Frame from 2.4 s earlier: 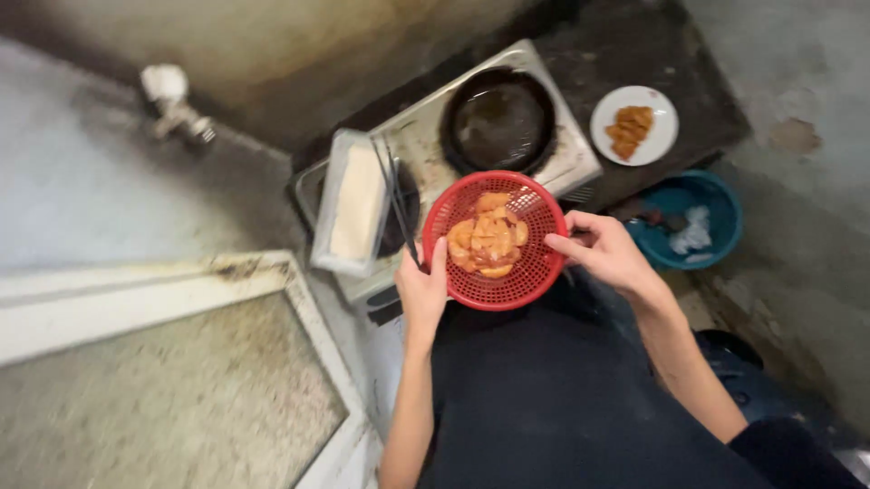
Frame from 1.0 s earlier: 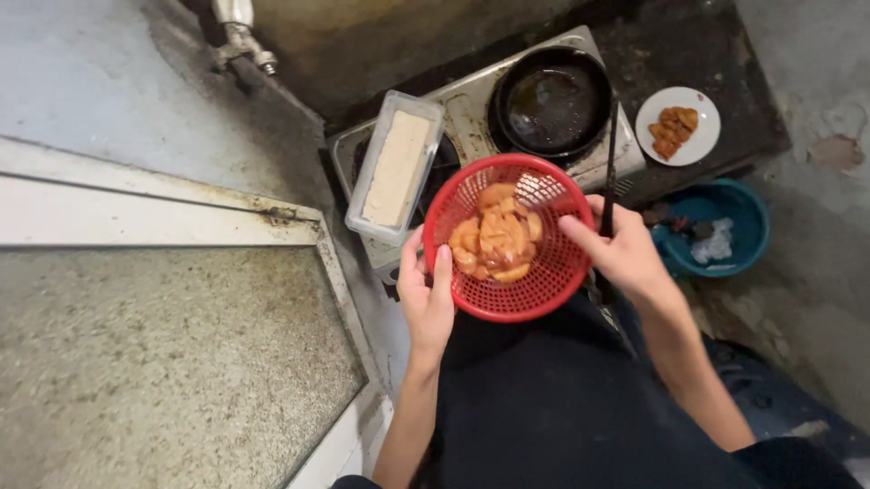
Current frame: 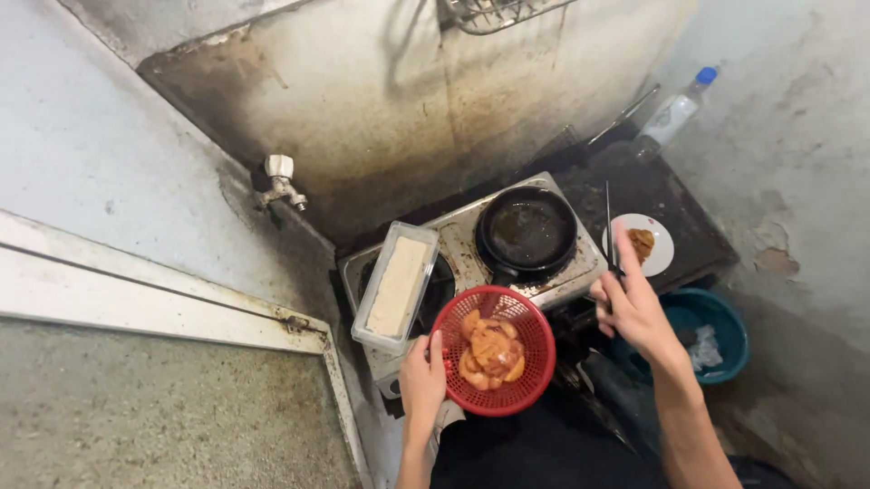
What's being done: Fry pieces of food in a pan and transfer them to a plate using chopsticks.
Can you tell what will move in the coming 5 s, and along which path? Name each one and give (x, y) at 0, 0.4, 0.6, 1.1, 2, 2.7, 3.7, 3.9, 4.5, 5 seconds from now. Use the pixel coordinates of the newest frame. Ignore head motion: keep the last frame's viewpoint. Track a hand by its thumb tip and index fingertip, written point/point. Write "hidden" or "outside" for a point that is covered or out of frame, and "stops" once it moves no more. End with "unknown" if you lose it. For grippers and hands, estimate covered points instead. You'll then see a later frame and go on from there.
red plastic colander: (492, 350) (484, 337) (483, 336) (482, 313) (490, 314) (476, 292) (423, 303) (413, 341) (406, 349) (418, 277)
pair of black chopsticks: (610, 244) (603, 260) (600, 266) (590, 288) (529, 255) (532, 274) (492, 236) (451, 228) (434, 253) (454, 264)
raw chicken piece: hidden hidden hidden hidden hidden hidden (410, 258) (389, 248) (367, 305) (367, 305)
left hand: (436, 332)/(434, 346) (430, 334)/(428, 351) (430, 334)/(428, 352) (439, 330)/(437, 345) (444, 334)/(442, 346) (442, 328)/(437, 330) (409, 343)/(406, 350) (404, 386)/(402, 391) (402, 396)/(402, 404) (410, 319)/(408, 325)
right hand: (601, 281)/(608, 230) (683, 265)/(676, 231) (702, 260)/(699, 261) (552, 263)/(552, 288) (480, 273)/(496, 266) (506, 274)/(509, 268) (477, 229)/(478, 237) (445, 226)/(446, 231) (422, 254)/(425, 257) (441, 268)/(444, 269)

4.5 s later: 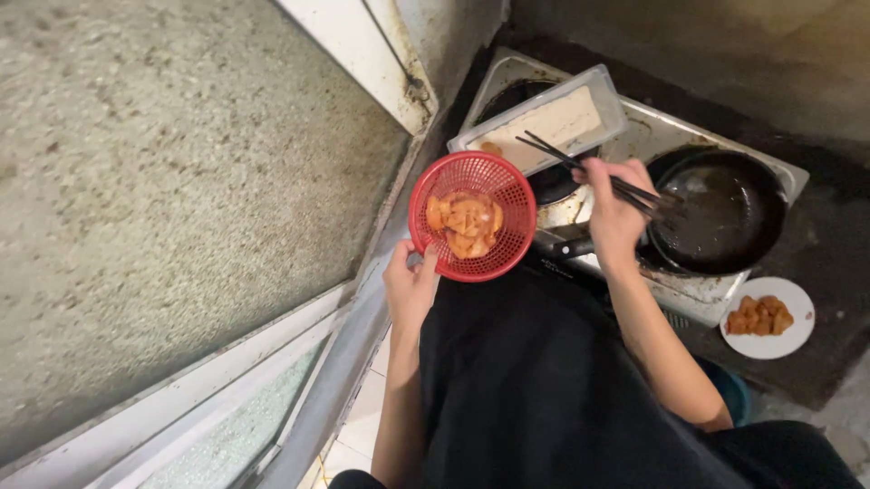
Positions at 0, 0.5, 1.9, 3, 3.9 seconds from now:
red plastic colander: (472, 216) (553, 174) (452, 221) stops
pair of black chopsticks: (598, 174) (601, 205) (577, 147) (565, 141) (512, 161)
raw chicken piece: hidden hidden (506, 134) (495, 148) (495, 148)
left hand: (432, 246)/(425, 250) (505, 201)/(496, 202) (425, 263)/(419, 267) stops
right hand: (586, 162)/(584, 167) (586, 195)/(587, 197) (562, 135)/(564, 139) (544, 133)/(553, 132) (519, 180)/(510, 171)

